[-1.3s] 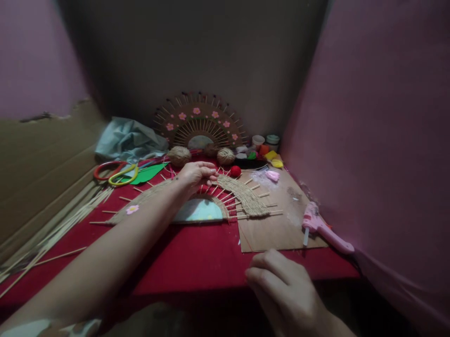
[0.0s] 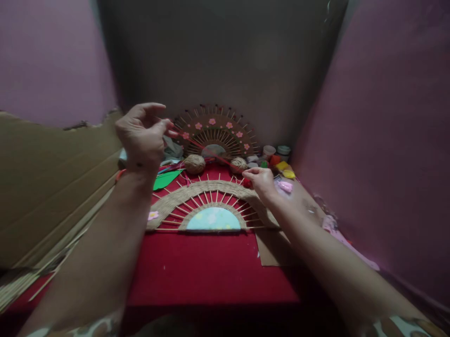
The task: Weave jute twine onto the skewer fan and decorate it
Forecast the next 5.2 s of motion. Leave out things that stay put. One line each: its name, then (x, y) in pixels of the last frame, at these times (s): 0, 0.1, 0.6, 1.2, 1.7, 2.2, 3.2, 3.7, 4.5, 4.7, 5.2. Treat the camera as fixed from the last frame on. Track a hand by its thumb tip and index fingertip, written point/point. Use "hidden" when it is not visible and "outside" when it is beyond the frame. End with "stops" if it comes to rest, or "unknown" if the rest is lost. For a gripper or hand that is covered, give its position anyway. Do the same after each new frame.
folded length of red yarn: (209, 152) (207, 150) (202, 148) (219, 214) (240, 247) (250, 270) (244, 288) (244, 289) (245, 261) (248, 224) (218, 185)
left hand: (171, 121)/(167, 107) (169, 120)/(163, 106) (167, 115)/(161, 102) (203, 173)/(203, 167) (246, 194)/(245, 189) (250, 204)/(248, 198) (242, 202)/(247, 196) (241, 199)/(245, 195) (233, 191)/(233, 186) (221, 183)/(220, 178) (188, 169)/(186, 163)
right hand: (242, 172)/(242, 174) (240, 171)/(239, 173) (232, 171)/(230, 173) (256, 230)/(251, 235) (269, 305)/(262, 312) outside outside outside (284, 314)/(274, 323) (293, 257)/(287, 264) (254, 191)/(253, 194)

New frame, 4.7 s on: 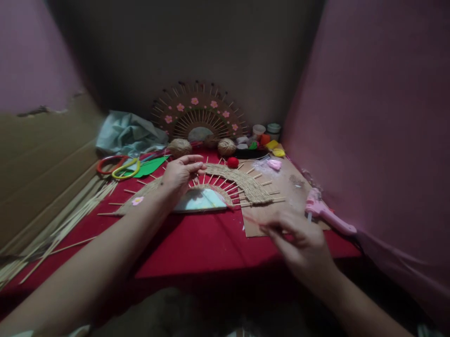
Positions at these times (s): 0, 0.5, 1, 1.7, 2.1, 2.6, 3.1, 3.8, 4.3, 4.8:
folded length of red yarn: (229, 201) (201, 167) (187, 153) (182, 155) (182, 164) (194, 172) (218, 191) (239, 221) (244, 228) (243, 232)
left hand: (204, 165)/(202, 159) (166, 152)/(163, 145) (145, 144)/(140, 137) (136, 141)/(131, 134) (134, 145)/(129, 139) (152, 155)/(146, 151) (190, 170)/(188, 166) (227, 170)/(224, 166) (239, 174)/(238, 174) (237, 167)/(237, 169)
right hand: (267, 226)/(262, 233) (238, 170)/(237, 173) unknown

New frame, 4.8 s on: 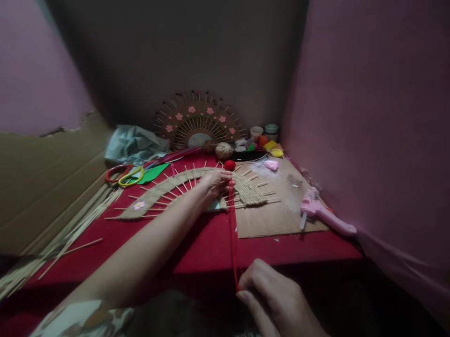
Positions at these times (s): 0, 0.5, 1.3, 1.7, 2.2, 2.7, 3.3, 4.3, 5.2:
folded length of red yarn: (233, 234) (229, 234) (193, 177) (187, 169) (176, 162) (167, 159) (170, 165) (180, 170) (180, 182)
left hand: (231, 169)/(233, 171) (222, 174)/(222, 167) (166, 156)/(160, 150) (158, 159)/(151, 155) (130, 150)/(120, 148) (112, 147)/(102, 146) (117, 153)/(113, 149) (129, 156)/(125, 153) unknown
right hand: (248, 289)/(243, 304) (252, 287)/(249, 300) (228, 183)/(229, 189) (216, 175)/(217, 177) (223, 166)/(224, 168) (214, 164)/(213, 165) (216, 169)/(215, 170) (222, 177)/(220, 176) (224, 184)/(221, 189)

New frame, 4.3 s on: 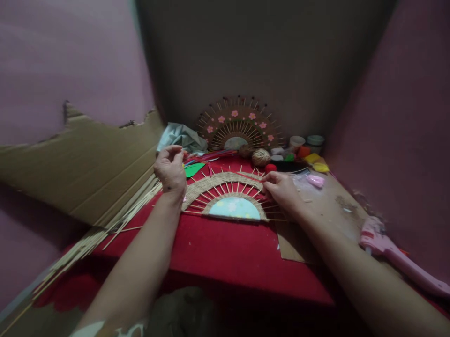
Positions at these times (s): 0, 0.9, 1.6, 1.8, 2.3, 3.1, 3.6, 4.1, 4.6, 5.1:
folded length of red yarn: (225, 170) (221, 183) (262, 193) (261, 197) (260, 196) (255, 175) (266, 192) (274, 220) (285, 228) (287, 229)
right hand: (265, 185)/(262, 183) (264, 192)/(261, 196) (266, 193)/(268, 200) (264, 189)/(266, 202) (256, 194)/(264, 204) (284, 172)/(283, 177) (312, 217)/(312, 224) (304, 255)/(300, 267) (308, 271)/(308, 288) (315, 278)/(318, 301)

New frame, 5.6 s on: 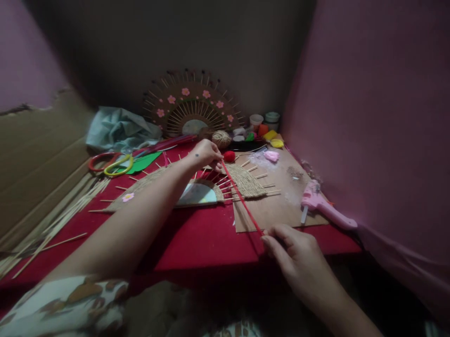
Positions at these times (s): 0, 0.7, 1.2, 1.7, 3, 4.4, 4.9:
red yarn ball: (229, 156) (229, 156) (229, 156) (229, 156) (229, 156) (210, 141) (197, 161)
folded length of red yarn: (241, 197) (195, 148) (164, 185) (178, 171) (210, 191) (189, 198) (189, 198)
left hand: (224, 158)/(223, 156) (172, 106)/(173, 104) (117, 137)/(118, 138) (131, 151)/(129, 151) (166, 170)/(166, 172) (154, 174)/(162, 174) (196, 170)/(199, 153)
right hand: (265, 234)/(270, 251) (239, 173)/(241, 181) (215, 186)/(217, 196) (234, 189)/(238, 201) (259, 168)/(258, 171) (214, 132)/(215, 132) (205, 149)/(197, 153)

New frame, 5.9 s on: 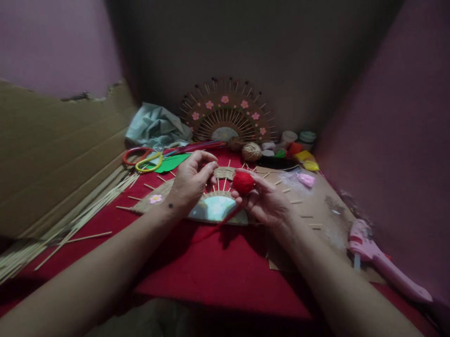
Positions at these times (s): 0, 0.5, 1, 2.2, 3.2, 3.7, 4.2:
red yarn ball: (243, 182) (238, 182) (237, 182) (251, 183) (273, 179) (289, 165) hidden
left hand: (219, 164)/(217, 163) (243, 191)/(241, 177) (237, 187)/(239, 172) (207, 159)/(209, 162) (171, 141)/(168, 143) (171, 142)/(169, 144) (204, 153)/(204, 158)
right hand: (249, 173)/(239, 170) (248, 171)/(238, 175) (245, 177)/(242, 173) (257, 176)/(249, 170) (277, 167)/(271, 166) (291, 159)/(297, 155) (246, 163)/(243, 149)

